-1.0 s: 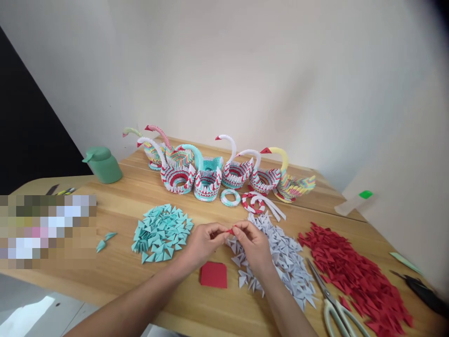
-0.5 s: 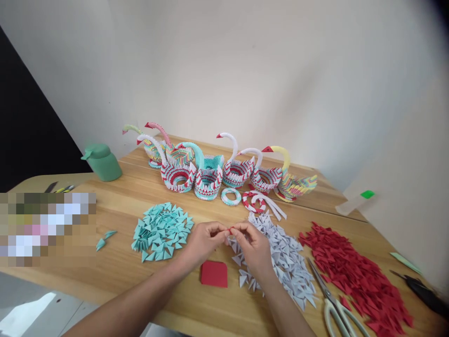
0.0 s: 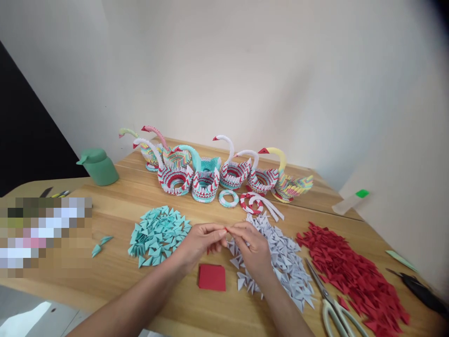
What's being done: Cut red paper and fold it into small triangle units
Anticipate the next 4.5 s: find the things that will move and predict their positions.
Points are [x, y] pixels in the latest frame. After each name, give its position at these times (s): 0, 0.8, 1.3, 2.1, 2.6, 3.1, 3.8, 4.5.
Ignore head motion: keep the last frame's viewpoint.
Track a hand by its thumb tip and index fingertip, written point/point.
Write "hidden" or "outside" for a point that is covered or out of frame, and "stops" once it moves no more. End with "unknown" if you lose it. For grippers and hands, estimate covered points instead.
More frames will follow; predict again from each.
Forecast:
small folded red paper piece: [226, 229] [230, 234] [230, 236] [230, 232] [230, 232] [229, 233] [223, 229] [245, 234]
white-handled scissors: [328, 302] [328, 302] [328, 302] [328, 302] [328, 302] [328, 302] [328, 302] [341, 306]
left hand: [226, 230]/[227, 239] [229, 234]/[228, 241] [229, 236]/[233, 241] [226, 232]/[227, 240] [226, 233]/[227, 239] [230, 235]/[232, 233] [221, 226]/[221, 227] [245, 232]/[244, 228]
right hand: [235, 233]/[226, 229] [235, 234]/[233, 234] [236, 234]/[234, 236] [235, 233]/[232, 233] [235, 234]/[233, 240] [231, 235]/[232, 245] [350, 323]/[342, 312] [347, 323]/[332, 292]

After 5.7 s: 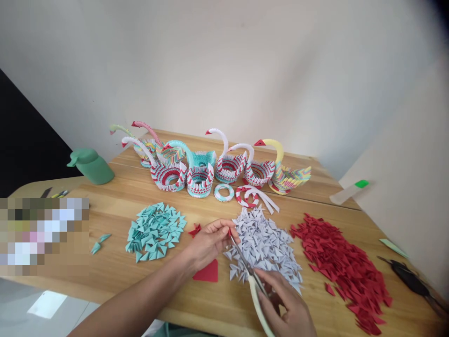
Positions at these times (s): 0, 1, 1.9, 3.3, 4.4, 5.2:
white-handled scissors: [253, 280] [252, 277] [249, 268] [253, 269] [252, 274] [254, 273]
right hand: [257, 289]/[252, 273] [258, 284]/[251, 271] [256, 276]/[249, 261] [258, 278]/[251, 266] [258, 282]/[251, 271] [262, 283]/[254, 272]

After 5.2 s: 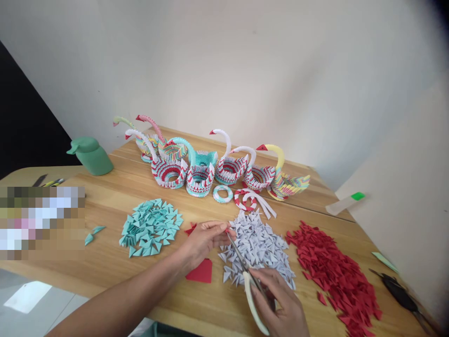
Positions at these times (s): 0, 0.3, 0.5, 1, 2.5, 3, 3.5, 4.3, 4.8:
small folded red paper piece: [227, 228] [226, 228] [227, 229] [227, 230] [217, 211] [199, 226] hidden hidden hidden
white-handled scissors: [248, 276] [248, 277] [248, 278] [248, 276] [314, 308] [315, 300] stops
red paper sheet: [201, 271] [201, 271] [201, 271] [201, 271] [201, 271] [201, 271] [201, 271] [199, 267] [224, 245]
left hand: [227, 225]/[232, 228] [226, 225]/[230, 227] [226, 225]/[230, 227] [228, 225]/[232, 229] [217, 207]/[218, 210] [203, 221]/[202, 225] [205, 220]/[202, 227] [217, 241]/[220, 239] [226, 226]/[233, 232]
right hand: [256, 287]/[249, 275] [254, 287]/[247, 275] [254, 286]/[247, 274] [252, 284]/[247, 274] [320, 326]/[319, 310] outside/[283, 326] [221, 314]/[223, 322] [206, 275]/[201, 272] [230, 242]/[228, 247]

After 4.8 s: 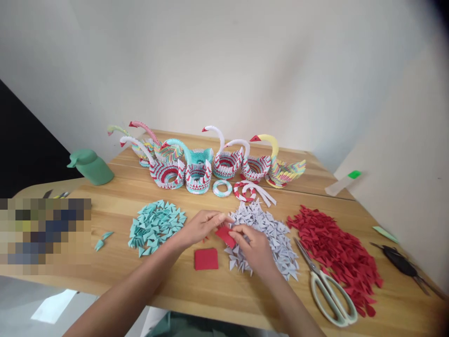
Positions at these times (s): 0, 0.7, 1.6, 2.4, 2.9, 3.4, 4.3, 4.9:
red paper sheet: [226, 235] [226, 221] [226, 221] [225, 221] [224, 220] [226, 221] [226, 217] [225, 222]
left hand: [226, 217]/[233, 222] [222, 214]/[220, 221] [229, 222]/[226, 223] [226, 220]/[222, 226] [228, 222]/[224, 227] [227, 222]/[223, 229] [225, 217]/[222, 224] [225, 221]/[220, 229]
right hand: [232, 231]/[230, 237] [235, 223]/[230, 224] [234, 222]/[232, 215] [232, 223]/[229, 217] [232, 224]/[229, 216] [230, 226]/[226, 217] [232, 223]/[230, 212] [235, 227]/[226, 226]

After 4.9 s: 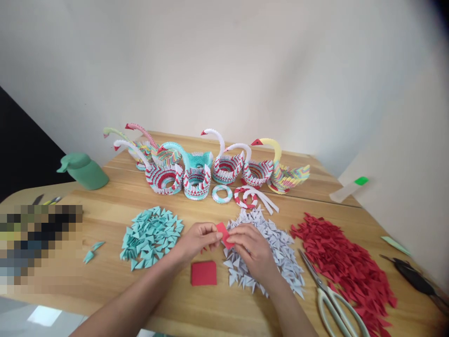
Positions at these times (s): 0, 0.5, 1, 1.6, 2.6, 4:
red paper sheet: [224, 234] [228, 237] [229, 239] [229, 239] [232, 244] [225, 228]
left hand: [224, 233]/[219, 241] [227, 240]/[227, 249] [227, 241]/[225, 251] [229, 241]/[226, 242] [230, 244]/[229, 252] [223, 232]/[223, 228]
right hand: [234, 240]/[225, 239] [232, 239]/[230, 241] [233, 237]/[232, 234] [233, 237]/[229, 236] [236, 237]/[234, 245] [235, 236]/[228, 224]

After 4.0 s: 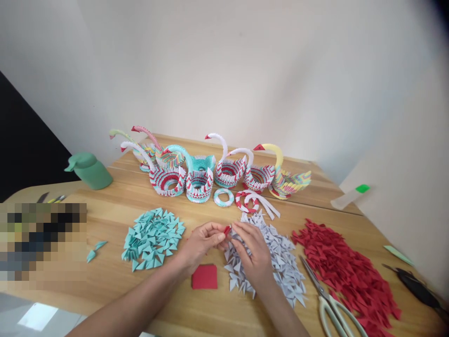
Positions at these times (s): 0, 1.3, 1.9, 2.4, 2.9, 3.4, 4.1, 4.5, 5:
red paper sheet: [227, 231] [225, 234] [227, 237] [228, 232] [229, 242] [222, 245] [222, 244] [222, 245] [226, 248]
left hand: [226, 234]/[225, 232] [226, 237]/[225, 247] [230, 242]/[229, 251] [227, 235]/[223, 242] [231, 240]/[227, 247] [226, 236]/[222, 245] [227, 235]/[223, 244] [228, 234]/[223, 245] [230, 240]/[226, 248]
right hand: [237, 240]/[230, 227] [235, 238]/[233, 242] [235, 238]/[236, 239] [230, 242]/[229, 227] [233, 238]/[231, 241] [237, 244]/[225, 241] [236, 243]/[225, 239] [235, 242]/[222, 242] [232, 239]/[230, 249]

